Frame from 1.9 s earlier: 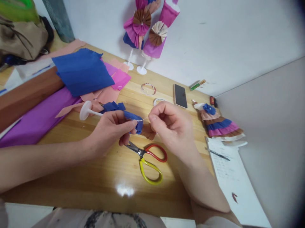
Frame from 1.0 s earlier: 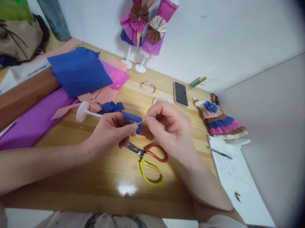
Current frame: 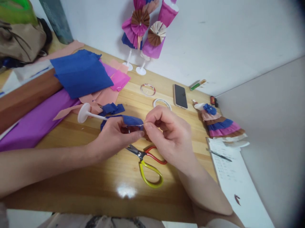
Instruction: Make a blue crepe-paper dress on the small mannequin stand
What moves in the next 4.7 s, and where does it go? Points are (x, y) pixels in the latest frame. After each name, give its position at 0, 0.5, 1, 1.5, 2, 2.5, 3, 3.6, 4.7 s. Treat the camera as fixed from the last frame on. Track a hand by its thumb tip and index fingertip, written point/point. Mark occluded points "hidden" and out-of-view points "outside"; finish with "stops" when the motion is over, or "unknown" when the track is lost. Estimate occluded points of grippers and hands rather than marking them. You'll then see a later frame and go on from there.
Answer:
thin strip of white double-sided tape: (140, 125) (137, 127) (138, 128) (141, 128) (143, 129) (145, 132) (151, 136) (160, 135) (156, 121)
left hand: (148, 137)/(142, 132) (150, 134)/(141, 131) (148, 133)/(141, 133) (145, 133)/(138, 135) (144, 134)/(138, 134) (147, 133)/(139, 133) (145, 130)/(140, 132) (137, 129)/(129, 137) (133, 128)/(126, 135)
right hand: (146, 124)/(148, 131) (143, 128)/(145, 136) (143, 127)/(146, 136) (145, 127)/(148, 136) (148, 131)/(152, 142) (149, 137)/(154, 148) (164, 141)/(168, 153) (168, 124)/(167, 130) (158, 115)/(162, 117)

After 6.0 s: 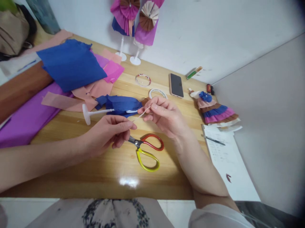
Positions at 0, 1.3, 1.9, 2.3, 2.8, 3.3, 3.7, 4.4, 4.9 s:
thin strip of white double-sided tape: (145, 111) (137, 113) (134, 117) (134, 116) (137, 115) (144, 104) (144, 105) (132, 109) (133, 110)
left hand: (137, 125)/(134, 131) (130, 120)/(126, 125) (131, 122)/(128, 129) (130, 120)/(126, 127) (133, 120)/(129, 128) (135, 124)/(132, 127) (136, 115)/(131, 121) (121, 108)/(121, 114) (128, 107)/(125, 117)
right hand: (150, 105)/(150, 110) (144, 121)/(146, 124) (141, 116)/(137, 119) (141, 114)/(138, 117) (143, 113)/(145, 117) (151, 104)/(151, 110) (147, 103)/(146, 106) (141, 108)/(139, 111) (140, 109)/(138, 112)

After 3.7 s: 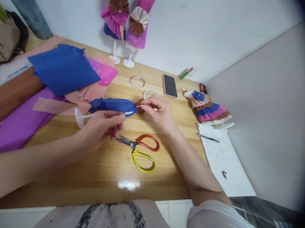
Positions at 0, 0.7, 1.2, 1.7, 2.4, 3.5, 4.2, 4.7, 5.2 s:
thin strip of white double-sided tape: (137, 107) (126, 111) (127, 112) (127, 112) (128, 110) (128, 112) (127, 112) (127, 111) (124, 114)
left hand: (129, 117)/(124, 123) (115, 111)/(114, 117) (121, 109)/(118, 120) (122, 115)/(118, 121) (122, 106)/(126, 115) (123, 114)/(121, 119) stops
right hand: (140, 105)/(140, 108) (135, 110)/(133, 113) (133, 111)/(132, 113) (135, 110)/(132, 113) (135, 110)/(133, 113) (135, 110)/(132, 112) (135, 112)/(131, 112) (131, 113)/(128, 108) (130, 113)/(127, 113)

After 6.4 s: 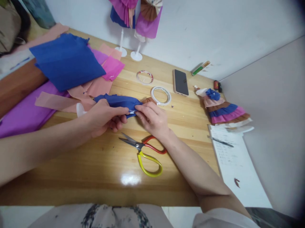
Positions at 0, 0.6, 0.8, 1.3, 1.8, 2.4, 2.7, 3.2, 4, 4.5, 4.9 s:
small mannequin stand with blue crepe-paper dress: (124, 104) (123, 103) (122, 104) (120, 105) (118, 106) (118, 107) (119, 108) (121, 110) (120, 107) stops
thin strip of white double-sided tape: (132, 111) (132, 111) (131, 112) (129, 112) (128, 112) (128, 113) (127, 112) (128, 114) (126, 109) stops
left hand: (129, 111)/(127, 116) (130, 111)/(125, 119) (132, 111)/(123, 120) (128, 112)/(121, 120) (122, 111)/(118, 121) (122, 111)/(118, 118) (121, 112)/(118, 118) (122, 114)/(120, 121) (120, 110)/(116, 117) (119, 110)/(115, 116) (118, 110)/(115, 115)
right hand: (137, 111)/(134, 109) (138, 111)/(134, 110) (138, 111)/(134, 110) (137, 112)/(133, 111) (135, 112)/(133, 114) (143, 115)/(137, 114) (145, 112)/(139, 112) (145, 108)/(139, 106) (135, 115)/(133, 102) (135, 115)/(131, 108) (134, 117)/(132, 116)

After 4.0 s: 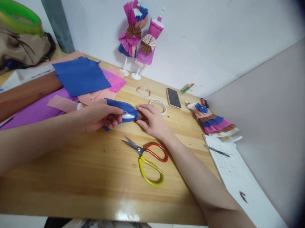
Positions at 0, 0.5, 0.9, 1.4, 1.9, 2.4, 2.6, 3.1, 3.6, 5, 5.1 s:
left hand: (124, 113)/(121, 118) (123, 114)/(120, 117) (122, 113)/(120, 117) (122, 113)/(119, 118) (121, 113)/(119, 118) (122, 114)/(119, 118) (122, 114)/(119, 117) (122, 115)/(120, 117) (123, 117)/(118, 119) (120, 132)/(112, 128) (120, 133)/(114, 127)
right hand: (136, 121)/(135, 109) (137, 120)/(133, 113) (135, 121)/(134, 121) (135, 121)/(133, 122) (135, 121)/(132, 120) (138, 120)/(133, 119) (138, 119)/(132, 120) (131, 122)/(129, 122) (130, 122)/(129, 124) (131, 123)/(132, 122) (131, 123)/(133, 122)

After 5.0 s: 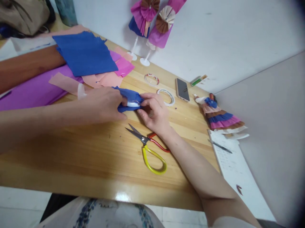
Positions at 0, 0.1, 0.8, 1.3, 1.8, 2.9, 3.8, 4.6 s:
small mannequin stand with blue crepe-paper dress: (128, 99) (127, 99) (129, 96) (130, 95) (130, 94) (129, 97) (123, 101) (121, 100)
thin strip of white double-sided tape: (134, 102) (135, 102) (134, 100) (135, 99) (135, 99) (133, 101) (129, 106) (128, 104)
left hand: (127, 118)/(119, 113) (127, 119)/(120, 113) (124, 107)/(119, 112) (126, 106)/(121, 111) (127, 106)/(121, 111) (129, 109)/(122, 114) (124, 91)/(107, 105) (116, 86)/(111, 71)

